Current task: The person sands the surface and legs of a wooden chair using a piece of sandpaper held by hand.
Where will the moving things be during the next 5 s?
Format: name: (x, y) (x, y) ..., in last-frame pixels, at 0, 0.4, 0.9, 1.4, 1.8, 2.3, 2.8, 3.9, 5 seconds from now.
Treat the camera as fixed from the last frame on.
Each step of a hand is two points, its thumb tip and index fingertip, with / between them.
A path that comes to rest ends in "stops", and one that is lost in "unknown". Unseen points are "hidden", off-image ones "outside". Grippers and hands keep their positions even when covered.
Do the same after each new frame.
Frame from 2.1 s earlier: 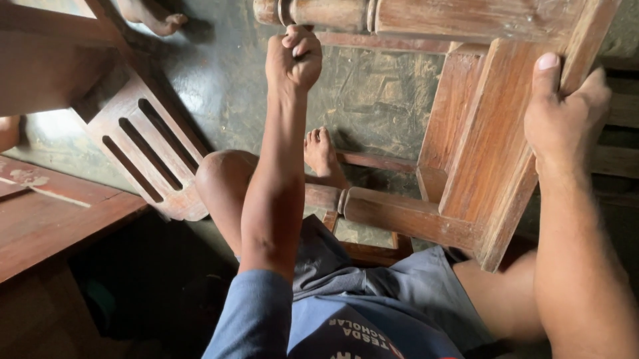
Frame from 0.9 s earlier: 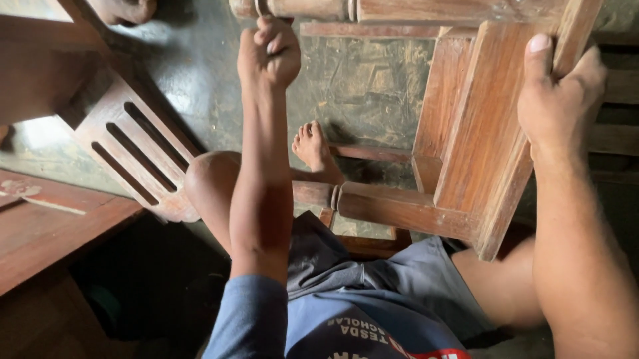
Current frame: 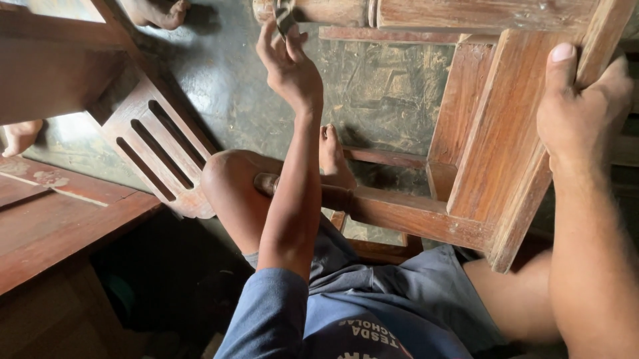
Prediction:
left hand: (290, 36)/(272, 29) (283, 26)/(281, 35) (287, 27)/(289, 40) (294, 17)/(302, 7) outside/(282, 14) outside/(287, 21) outside/(293, 20) outside/(297, 2) outside/(309, 10)
right hand: (565, 49)/(573, 62) (565, 51)/(579, 62) (563, 46)/(573, 69) (562, 47)/(569, 68) (564, 49)/(570, 68) (565, 47)/(574, 70) (560, 47)/(570, 74) stops

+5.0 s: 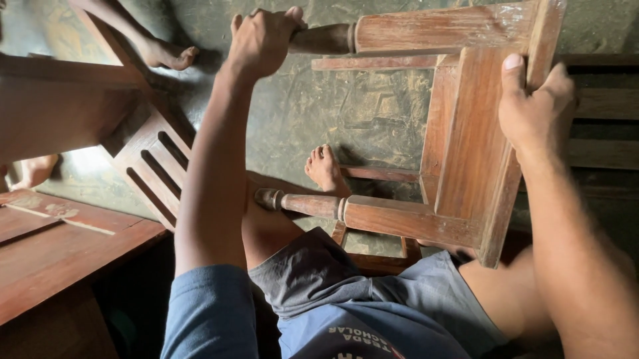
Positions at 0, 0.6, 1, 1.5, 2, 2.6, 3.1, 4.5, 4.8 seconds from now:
wooden chair with turned legs: (469, 132) (472, 127) (467, 133) (470, 123) (473, 125) (476, 122) stops
folded grey sandpaper: hidden hidden hidden (279, 34) (296, 27) hidden hidden (335, 32) (256, 42)
left hand: (297, 22)/(290, 38) (296, 21)/(303, 31) (296, 38)/(290, 11) (307, 61)/(291, 24) (297, 44)/(288, 12) (319, 11)/(324, 10) (310, 40)/(321, 3) (322, 68)/(323, 29) (251, 88)/(249, 43)
right hand: (515, 56)/(525, 81) (519, 52)/(527, 78) (514, 57)/(525, 82) (518, 49)/(524, 73) (522, 48)/(529, 72) (525, 48)/(532, 73) (518, 49)/(527, 74) (523, 48)/(538, 64) (523, 50)/(538, 64)

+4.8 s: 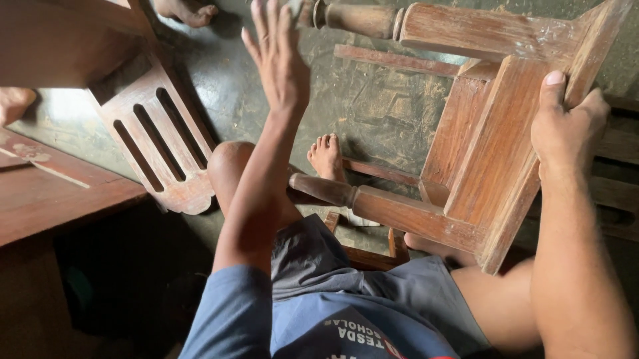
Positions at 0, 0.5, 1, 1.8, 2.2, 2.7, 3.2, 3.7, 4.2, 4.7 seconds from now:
wooden chair with turned legs: (495, 138) (496, 130) (489, 138) (476, 140) (489, 142) (495, 138) (518, 136) (532, 137) (529, 144) (513, 128)
folded grey sandpaper: (294, 10) (293, 78) (363, 128) (537, 142) (545, 178) (496, 203) (526, 201) (429, 214) (457, 224) (391, 203)
left hand: (277, 58)/(287, 9) (288, 87)/(289, 67) (363, 139)/(360, 110) (356, 203)/(348, 157) (344, 218)/(326, 159) (343, 205)/(338, 175) (361, 205)/(353, 177) (349, 195)/(341, 161) (328, 130)/(325, 157) (266, 137)/(302, 145)
right hand: (558, 75)/(566, 92) (560, 66)/(583, 73) (384, 143)/(391, 110) (563, 161)/(561, 157) (545, 190)/(540, 200) (502, 213)/(497, 229) (545, 216)/(531, 231) (421, 223)/(432, 219) (421, 229)/(451, 216) (394, 210)/(390, 199)

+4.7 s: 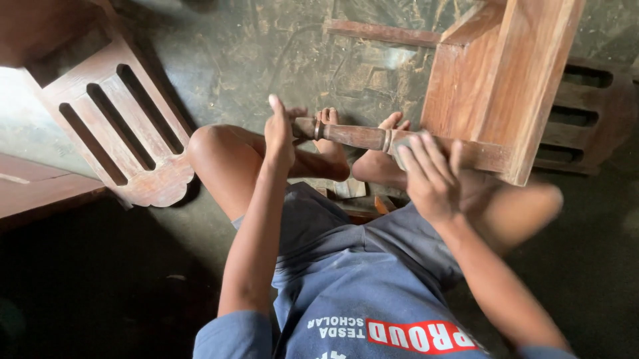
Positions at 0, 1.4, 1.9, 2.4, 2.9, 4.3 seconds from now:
wooden chair with turned legs: (509, 65) (504, 65) (509, 75) (505, 80) (508, 84) (497, 82)
folded grey sandpaper: (401, 152) (301, 121) (299, 121) (300, 126) (303, 127) hidden
left hand: (274, 98)/(305, 110) (302, 138)/(298, 108) (305, 140)/(305, 114) (296, 127)/(295, 109) (291, 139)/(295, 131) (295, 125)/(295, 116)
right hand: (404, 159)/(401, 147) (421, 113)/(423, 115) (421, 114)/(425, 118) (420, 117)/(426, 120) (424, 116)/(429, 123) (422, 113)/(426, 127)

